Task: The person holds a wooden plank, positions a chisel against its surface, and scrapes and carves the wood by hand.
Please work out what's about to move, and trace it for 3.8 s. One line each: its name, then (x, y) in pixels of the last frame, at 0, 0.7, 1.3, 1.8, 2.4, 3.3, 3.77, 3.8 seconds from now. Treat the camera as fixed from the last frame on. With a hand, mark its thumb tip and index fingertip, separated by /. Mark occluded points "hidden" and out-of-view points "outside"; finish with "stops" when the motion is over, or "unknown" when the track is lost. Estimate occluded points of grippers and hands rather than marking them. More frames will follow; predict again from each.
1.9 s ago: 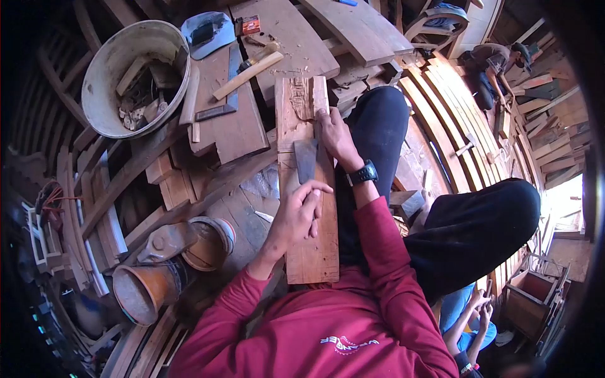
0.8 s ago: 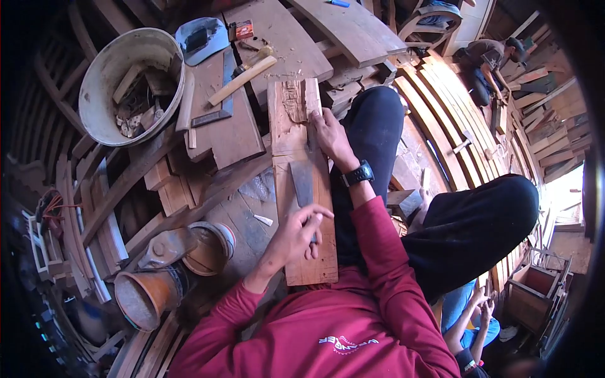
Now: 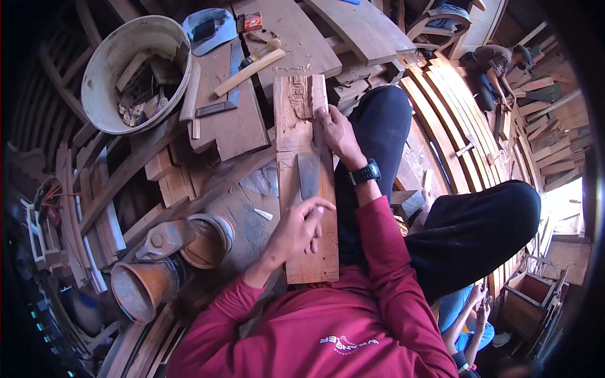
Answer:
wide flat metal chisel with dark handle: (309, 181) (307, 188) (309, 188) (310, 187) (299, 182) (309, 206) (314, 211) (312, 205)
wooden plank with gouged end: (306, 180) (302, 194) stops
left hand: (321, 207)/(331, 209) (323, 214)/(335, 216) (323, 214)/(334, 216) (321, 214)/(332, 217) (314, 206)/(323, 209) (327, 231)/(336, 231) (327, 232)/(333, 237) (326, 227)/(332, 232)
right hand: (322, 106)/(321, 112) (311, 124)/(312, 126) (311, 128)/(319, 131) (312, 126)/(320, 128) (316, 124)/(319, 134) (317, 121)/(317, 128) stops

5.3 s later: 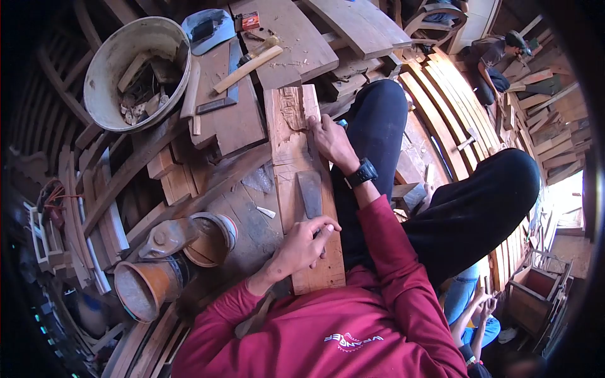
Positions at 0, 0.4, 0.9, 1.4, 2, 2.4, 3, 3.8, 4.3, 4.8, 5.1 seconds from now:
wide flat metal chisel with dark handle: (311, 198) (305, 187) (301, 186) (303, 195) (311, 200) (304, 189) (315, 195) (309, 190) (314, 187) (305, 190) (305, 186)
left hand: (331, 219)/(337, 224) (323, 212)/(331, 215) (324, 208)/(330, 209) (329, 221)/(334, 225) (331, 227)/(334, 231) (329, 215)/(332, 219) (334, 225)/(333, 229) (331, 219)/(334, 222) (331, 217)/(334, 222) (327, 213)/(334, 215) (327, 209)/(333, 211)
right hand: (310, 116)/(320, 127) (311, 118)/(316, 125) (311, 118)/(316, 126) (310, 119)/(315, 128) (310, 119)/(314, 127) (311, 119)/(313, 127) (310, 120)/(313, 127) (312, 117)/(313, 127) (315, 117)/(312, 127) (320, 112)/(314, 119) (322, 111)/(315, 117)

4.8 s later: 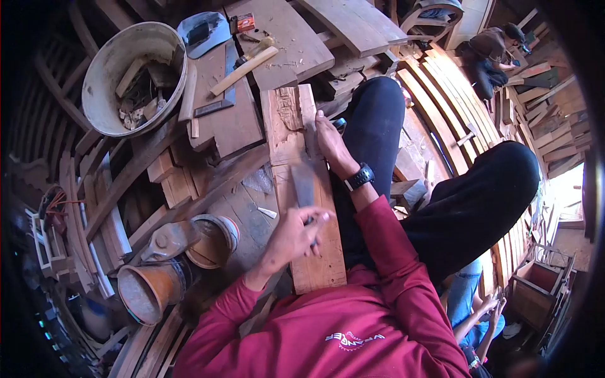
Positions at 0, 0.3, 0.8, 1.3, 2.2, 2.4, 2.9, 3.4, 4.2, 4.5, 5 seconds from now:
wide flat metal chisel with dark handle: (303, 189) (303, 186) (313, 186) (300, 183) (308, 176) (310, 190) (302, 170) (300, 175) (306, 189) (304, 190) (292, 171)
left hand: (326, 212)/(333, 214) (325, 208)/(332, 210) (327, 213)/(336, 214) (322, 202)/(330, 201) (327, 199)/(335, 197) (329, 211)/(336, 210) (323, 196)/(331, 194) (325, 200)/(330, 196) (325, 218)/(331, 214) (326, 215)/(330, 217) (319, 192)/(323, 188)

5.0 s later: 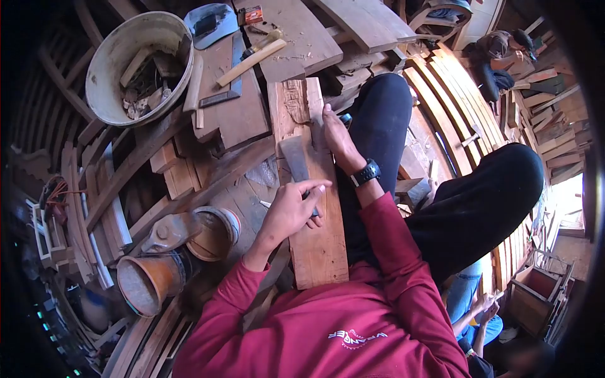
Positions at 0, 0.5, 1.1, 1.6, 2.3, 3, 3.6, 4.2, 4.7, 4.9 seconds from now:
wide flat metal chisel with dark handle: (298, 164) (309, 189) (298, 176) (306, 186) (309, 184) (315, 181) (313, 187) (306, 170) (310, 188) (306, 171)
left hand: (325, 186)/(329, 182) (331, 218)/(334, 222) (322, 195)/(324, 199) (327, 212)/(330, 215) (332, 216)/(331, 220) (334, 212)/(333, 214) (333, 209)/(333, 212) (332, 193)/(333, 195) (333, 215)/(332, 221) (334, 194)/(334, 199)

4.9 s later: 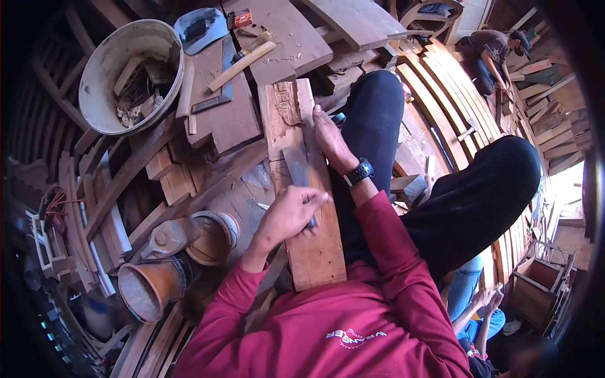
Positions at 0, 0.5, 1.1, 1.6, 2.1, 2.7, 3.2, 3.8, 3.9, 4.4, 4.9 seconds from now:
wide flat metal chisel with dark handle: (299, 173) (308, 194) (303, 185) (306, 194) (302, 178) (311, 196) (306, 180) (311, 193) (306, 179) (304, 189) (300, 182)
left hand: (327, 195)/(328, 200) (328, 218)/(329, 223) (329, 211)/(327, 215) (327, 222)/(331, 229) (326, 199)/(331, 201) (328, 221)/(332, 225) (325, 205)/(331, 209) (327, 215)/(333, 217) (324, 201)/(332, 203) (326, 206)/(334, 208) (324, 202)/(329, 212)

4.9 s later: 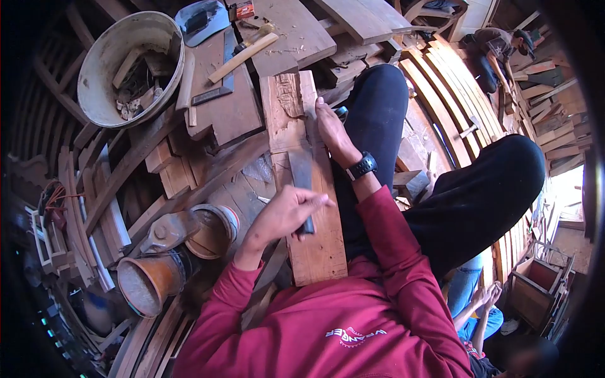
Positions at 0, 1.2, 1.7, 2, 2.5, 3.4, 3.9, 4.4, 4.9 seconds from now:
wide flat metal chisel with dark handle: (302, 176) (302, 176) (300, 179) (301, 178) (302, 179) (304, 176) (302, 165) (289, 164) (303, 168)
left hand: (327, 196)/(331, 207) (336, 205)/(319, 210) (343, 219)/(320, 218) (341, 214)/(319, 211) (344, 217)/(321, 213) (335, 225)/(323, 216) (328, 214)/(318, 208) (316, 205)/(303, 203) (329, 214)/(312, 213)
right hand: (317, 99)/(309, 104) (317, 98)/(310, 107) (316, 97)/(311, 105) (319, 97)/(312, 112) stops

